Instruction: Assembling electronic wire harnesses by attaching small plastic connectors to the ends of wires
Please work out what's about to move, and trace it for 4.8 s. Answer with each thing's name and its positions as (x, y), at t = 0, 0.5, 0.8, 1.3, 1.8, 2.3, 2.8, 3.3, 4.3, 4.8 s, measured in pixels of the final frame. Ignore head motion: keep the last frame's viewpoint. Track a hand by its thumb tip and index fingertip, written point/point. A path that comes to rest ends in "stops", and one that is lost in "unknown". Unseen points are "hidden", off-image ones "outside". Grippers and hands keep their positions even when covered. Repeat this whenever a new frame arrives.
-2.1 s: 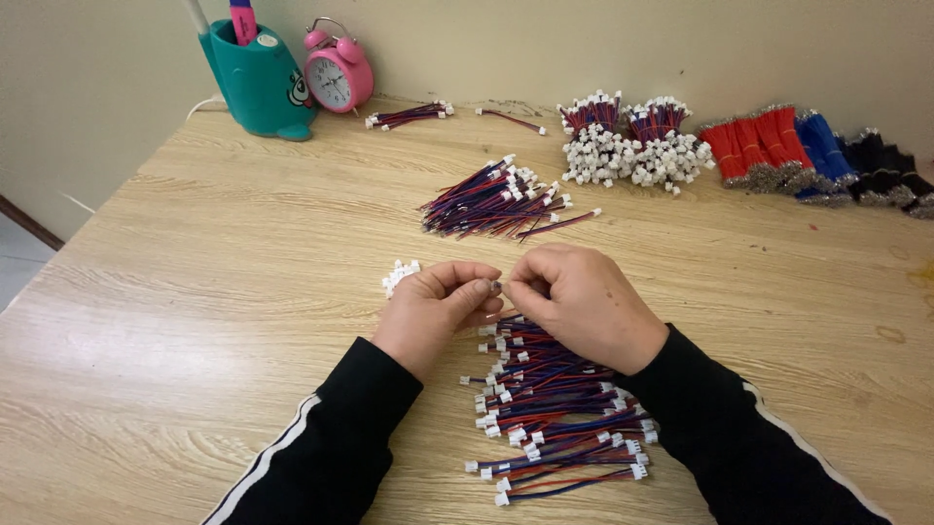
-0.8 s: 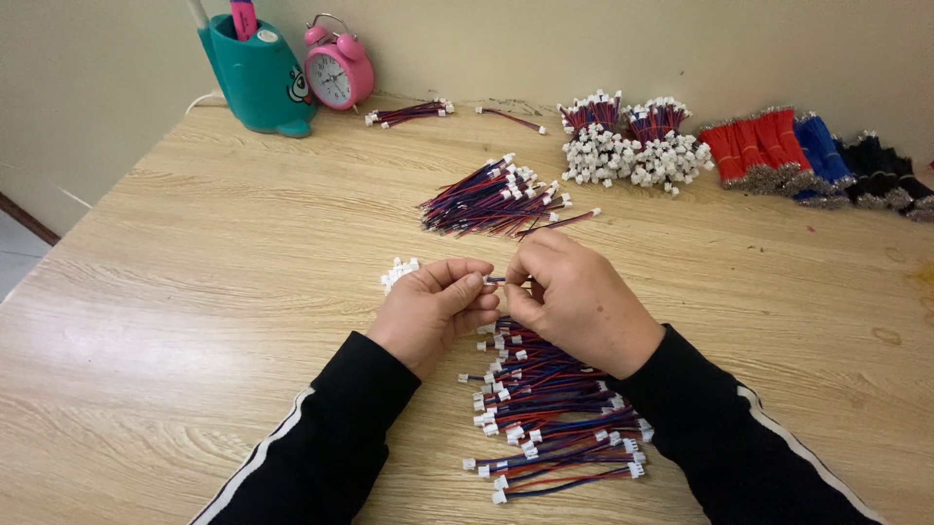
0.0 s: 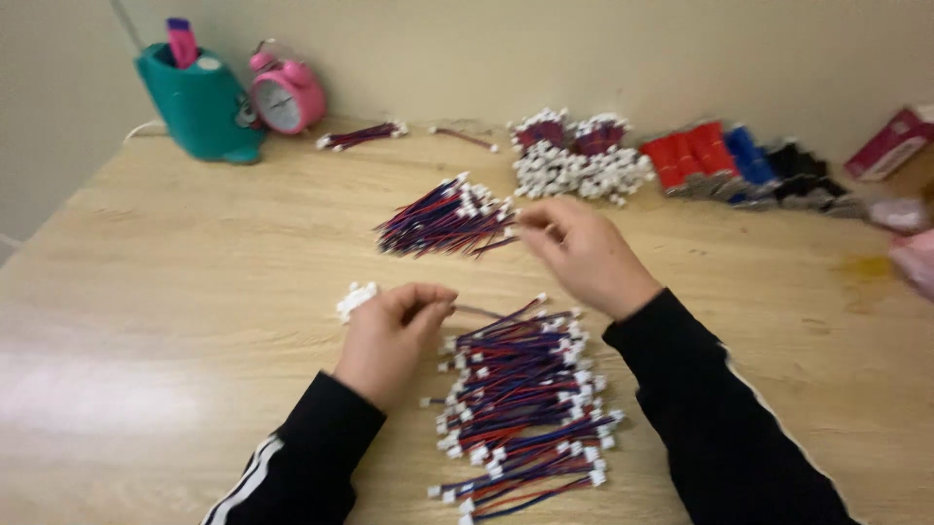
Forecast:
red, blue and black wire harness: (499, 244) (520, 239) (512, 256) (470, 304) (476, 290) (461, 295) (456, 299) (450, 305) (457, 311) (455, 311)
left hand: (449, 307)/(454, 295) (507, 365)/(497, 329) (474, 311)/(472, 286) (469, 312)/(475, 298) (441, 303)/(447, 307) (442, 296)/(451, 292) (446, 294)/(449, 298) (446, 295)/(455, 294) (395, 306)/(389, 283) (426, 295)/(426, 285)
right hand: (527, 235)/(520, 223) (546, 236)/(551, 239) (552, 250)/(554, 267) (487, 286)/(480, 295) (518, 255)/(512, 254) (490, 291)/(488, 301) (482, 291)/(477, 304) (473, 290)/(468, 295) (475, 297)/(475, 306) (472, 299)/(472, 309)

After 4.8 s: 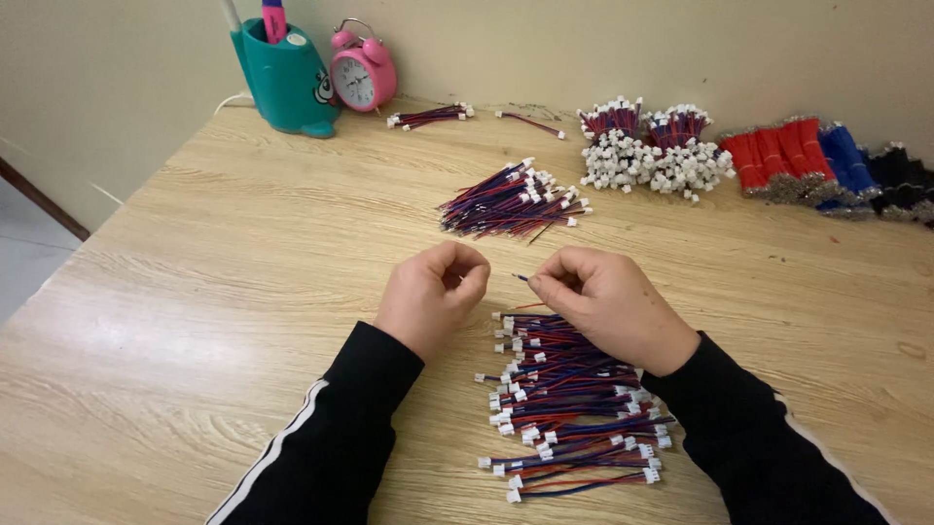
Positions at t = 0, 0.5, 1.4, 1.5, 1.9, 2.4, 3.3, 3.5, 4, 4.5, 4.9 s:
left hand: (485, 274)/(487, 264) (492, 275)/(507, 267) (509, 282)/(514, 281) (510, 279)/(514, 278) (506, 280)/(514, 278) (498, 270)/(503, 265) (496, 276)/(506, 269) (498, 277)/(507, 270) stops

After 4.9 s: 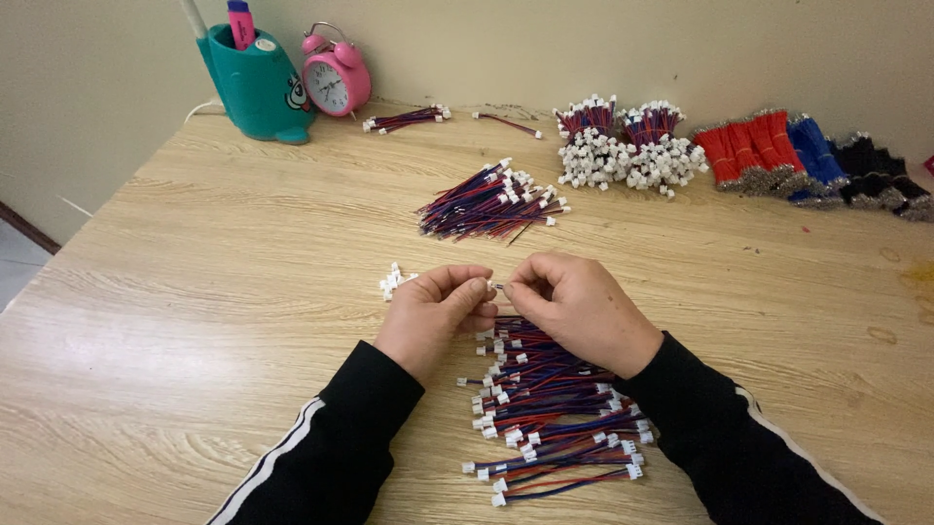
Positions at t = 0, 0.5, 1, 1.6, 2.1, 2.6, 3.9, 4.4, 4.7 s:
red, blue and black wire harness: (504, 289) (504, 290) (500, 288) (501, 292) (492, 282) (495, 282) (497, 288) (536, 306) (534, 291)
small white plastic connector: (490, 286) (494, 285) (486, 281) (492, 286) (479, 276) (481, 281) (486, 285) (490, 307) (494, 283)
left hand: (484, 283)/(489, 277) (489, 285)/(498, 284) (479, 275)/(488, 276) (487, 283)/(496, 287) (472, 271)/(477, 270) (474, 277)/(474, 261) (480, 281)/(479, 264) (508, 306)/(510, 298) (538, 343)/(530, 311)
right hand: (510, 290)/(512, 294) (508, 285)/(512, 296) (505, 282)/(500, 289) (502, 287)/(505, 293) (496, 288)/(488, 290) (503, 282)/(510, 292) (500, 286)/(508, 296) (576, 229)/(573, 221) (540, 222)/(546, 219)

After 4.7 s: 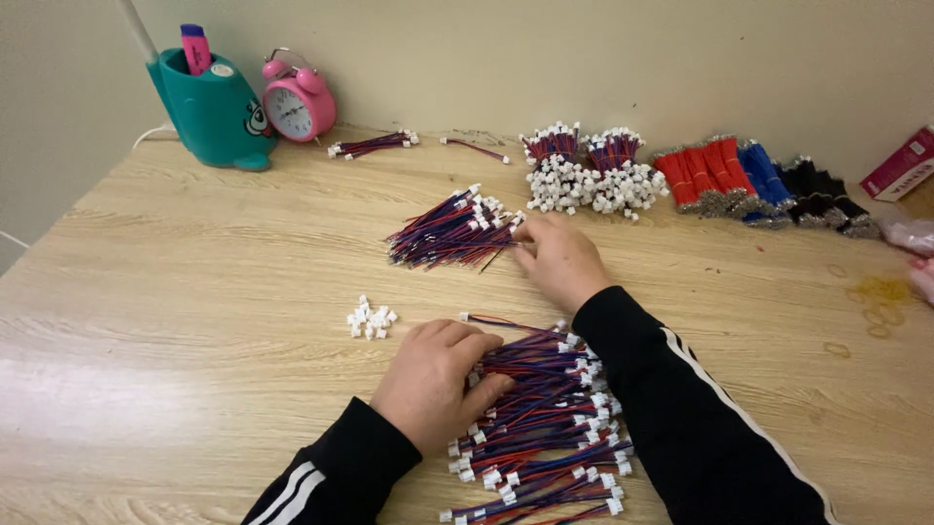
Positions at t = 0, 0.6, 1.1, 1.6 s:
red, blue and black wire harness: (496, 248) (511, 260) (480, 311) (476, 311)
left hand: (511, 378)/(501, 344) (512, 370)/(504, 326) (473, 320)/(477, 309) (465, 320)/(466, 333)
right hand: (509, 251)/(514, 247) (534, 267)/(536, 248) (478, 317)/(469, 297) (487, 315)/(480, 301)

